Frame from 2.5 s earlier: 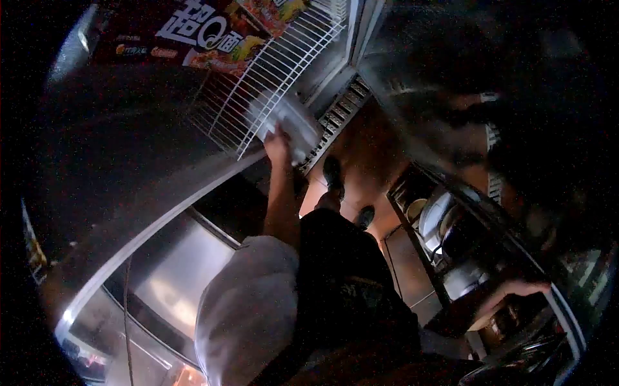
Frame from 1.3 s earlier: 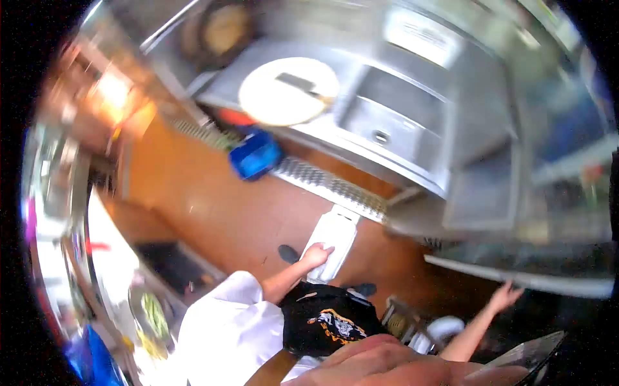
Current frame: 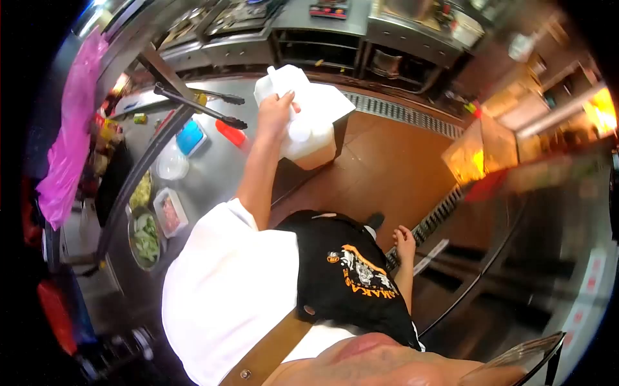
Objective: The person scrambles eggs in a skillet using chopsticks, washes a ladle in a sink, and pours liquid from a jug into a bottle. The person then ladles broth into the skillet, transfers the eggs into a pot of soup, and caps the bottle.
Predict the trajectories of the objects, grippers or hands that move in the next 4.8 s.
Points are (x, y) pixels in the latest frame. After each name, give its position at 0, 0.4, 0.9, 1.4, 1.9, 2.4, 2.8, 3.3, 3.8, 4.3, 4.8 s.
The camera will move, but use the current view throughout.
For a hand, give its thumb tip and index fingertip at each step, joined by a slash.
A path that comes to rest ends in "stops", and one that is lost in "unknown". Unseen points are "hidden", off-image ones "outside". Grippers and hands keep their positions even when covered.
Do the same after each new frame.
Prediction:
white plastic jug: (295, 114) (230, 193) (252, 177) (266, 157) (260, 155) (268, 145) stops
white jug cap: (300, 131) (251, 179) (248, 129) (243, 103) (200, 105) (198, 155) stops
red squeeze bottle: (231, 133) (231, 133) (231, 133) (231, 133) (231, 133) (231, 133) (201, 126) (198, 75) (199, 74) (197, 77) (203, 99)
red bottle cap with tether: (221, 125) (221, 125) (221, 125) (221, 125) (221, 125) (221, 125) (193, 135) (190, 76) (195, 81) (195, 85) (190, 130)
left hand: (289, 94)/(294, 100) (212, 163)/(219, 164) (241, 140)/(241, 142) (246, 113)/(247, 118) (240, 111)/(239, 118) (257, 85)/(257, 97) (234, 82)/(232, 86) (209, 105)/(204, 116) (213, 101)/(205, 111) (213, 102)/(204, 114) (216, 112)/(210, 125)
right hand: (396, 230)/(398, 226) (282, 174)/(278, 160) (264, 113)/(254, 109) (256, 82)/(237, 88) (214, 85)/(202, 87) (202, 166)/(190, 176) (207, 174)/(193, 190) (200, 96)/(192, 108) (201, 95)/(193, 107) (201, 90)/(198, 96) (191, 131)/(186, 138)

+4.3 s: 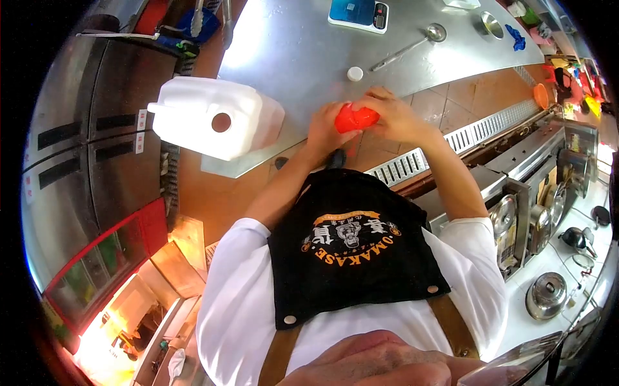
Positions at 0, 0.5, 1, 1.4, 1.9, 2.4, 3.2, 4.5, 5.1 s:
white plastic jug: (215, 118) (215, 118) (215, 118) (225, 116) (216, 111) (218, 115) (236, 123) stops
red squeeze bottle: (352, 119) (328, 108) (333, 95) (328, 104) (296, 139) (298, 150) (318, 157) (318, 160) hidden
red bottle cap with tether: (366, 116) (383, 89) (379, 81) stops
left hand: (358, 131)/(349, 103) (341, 120)/(328, 95) (351, 115)/(325, 85) (187, 117)/(183, 103) (182, 125)/(174, 126) (223, 146)/(195, 138) (264, 162)/(230, 151) stops
right hand: (373, 127)/(359, 108) (384, 90)/(382, 77) (342, 125)/(351, 90) (311, 133)/(333, 93) (285, 170)/(298, 137) (298, 182)/(309, 152) (319, 182)/(329, 155) (315, 181)/(329, 153) unknown

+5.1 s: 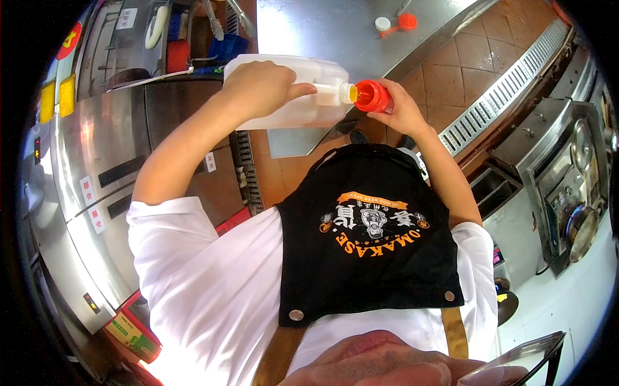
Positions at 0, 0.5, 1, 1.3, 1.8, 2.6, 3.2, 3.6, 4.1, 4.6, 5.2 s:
white plastic jug: (287, 93) (286, 93) (284, 93) (275, 90) (263, 90) (271, 87) (266, 80) stops
white jug cap: (382, 24) (382, 24) (382, 24) (382, 24) (382, 24) (379, 23) (320, 44) (291, 54) (304, 52) (297, 54) (282, 63)
red squeeze bottle: hidden hidden (370, 95) (363, 86) (342, 49) (343, 14) stops
left hand: (311, 89)/(279, 94) (311, 89)/(278, 94) (306, 88)/(272, 93) (291, 79)/(260, 88) (242, 80)/(233, 92) (242, 89)/(234, 96) (235, 74)/(227, 81) (232, 70)/(228, 76) (230, 70)/(226, 77) (228, 73)/(229, 75) (229, 73)/(221, 72)

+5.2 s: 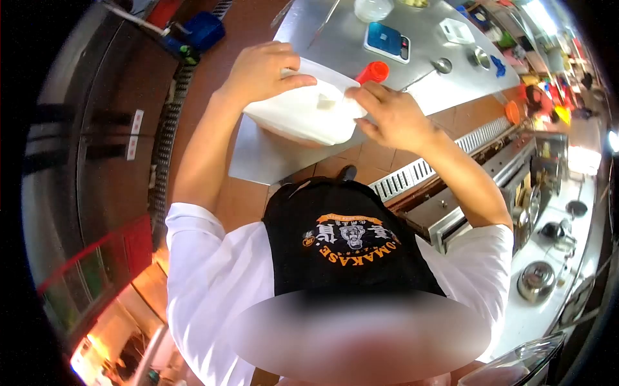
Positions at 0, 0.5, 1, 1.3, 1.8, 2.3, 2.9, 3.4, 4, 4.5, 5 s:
white plastic jug: (305, 101) (307, 103) (309, 104) (305, 117) (305, 117) hidden hidden hidden hidden hidden hidden
white jug cap: (356, 107) (360, 113) (365, 120) (376, 128) (376, 128) hidden hidden hidden hidden hidden hidden
steel ladle: (427, 74) (427, 74) (427, 74) (429, 77) (446, 79) (479, 236) (482, 312) (479, 301) (477, 332) (434, 353) (470, 336)
left hand: (306, 79)/(290, 69) (300, 81)/(294, 67) (300, 83)/(300, 67) (281, 138)/(258, 133) (394, 149)/(389, 150) (439, 216)/(435, 216) (415, 233)/(413, 235) (405, 237)/(403, 233) (462, 196)/(461, 196) (451, 207)/(450, 207) (451, 192)/(450, 190)
right hand: (351, 120)/(358, 97) (358, 115)/(357, 90) (386, 113)/(383, 96) (426, 87)/(419, 80) (449, 84)/(445, 78) (491, 251)/(486, 247) (483, 315)/(483, 314) (482, 310)/(481, 307) (470, 343)/(470, 340) (430, 357)/(429, 354) (464, 336)/(462, 335)

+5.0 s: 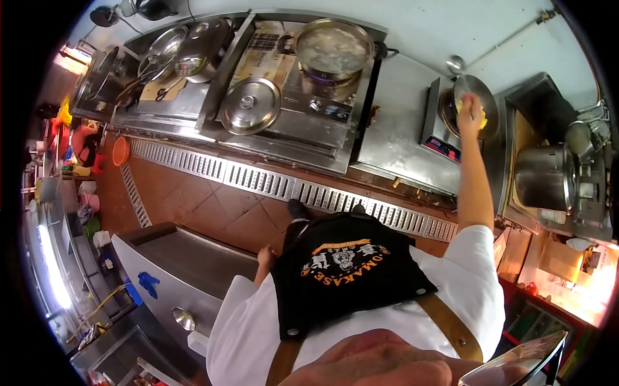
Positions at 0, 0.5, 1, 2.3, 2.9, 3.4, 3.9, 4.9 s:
steel ladle: (462, 82) (320, 67) (337, 58) (517, 127) (490, 96) (360, 53) (356, 53) (526, 135)
black skillet with red handle: (474, 106) (474, 106) (474, 106) (482, 110) (481, 106) (471, 100) (471, 100) (504, 122)
yellow scrambled eggs: (473, 113) (473, 113) (473, 113) (481, 117) (476, 111) (468, 106) (468, 106) (497, 126)
left hand: (271, 246)/(270, 246) (215, 228)/(216, 231) (237, 238)/(238, 243) (479, 170)/(476, 169) (467, 164)/(465, 165) (331, 179)/(330, 179) (262, 251)/(264, 253) (465, 158)/(460, 158)
right hand: (465, 96)/(463, 96) (334, 69)/(334, 69) (369, 59)/(364, 60) (512, 137)/(511, 135) (496, 116)/(490, 112) (366, 57)/(363, 56) (387, 53)/(380, 54) (521, 140)/(519, 136)

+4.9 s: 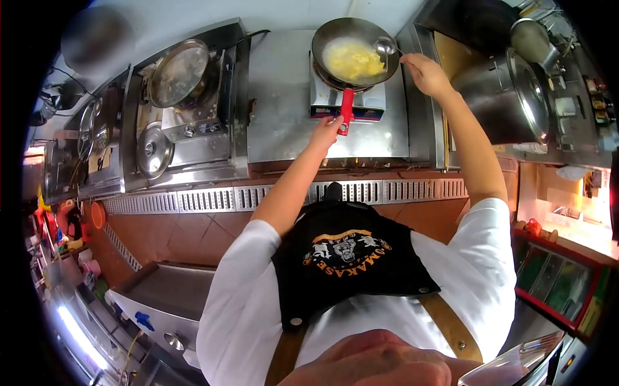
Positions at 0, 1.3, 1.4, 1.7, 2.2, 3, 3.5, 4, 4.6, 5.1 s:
steel ladle: (399, 53) (416, 47) (416, 48) (426, 40) (342, 23) (251, 75) (194, 66) (165, 102) (158, 84) (129, 77)
black skillet with red handle: (355, 53) (380, 56) (372, 46) (377, 44) (236, 44) (125, 75) (124, 63) (125, 74) (115, 78) (105, 99)
yellow scrambled eggs: (355, 63) (356, 54) (353, 56) (352, 49) (264, 45) (158, 72) (176, 81) stops
left hand: (339, 120)/(338, 121) (361, 127)/(356, 132) (361, 115)/(357, 120) (366, 117)/(362, 122) (265, 121)/(262, 124) (126, 138)/(120, 135) (115, 141)/(109, 139) (112, 140)/(109, 137) (120, 137)/(116, 135) (136, 134)/(137, 137)
right hand: (409, 63)/(405, 60) (442, 71)/(433, 66) (443, 71)/(433, 66) (445, 76)/(441, 69) (393, 59)/(381, 52) (281, 87)/(273, 87) (210, 67)/(209, 70) (169, 94)/(170, 96) (169, 64)/(171, 70) (129, 60)/(133, 64)

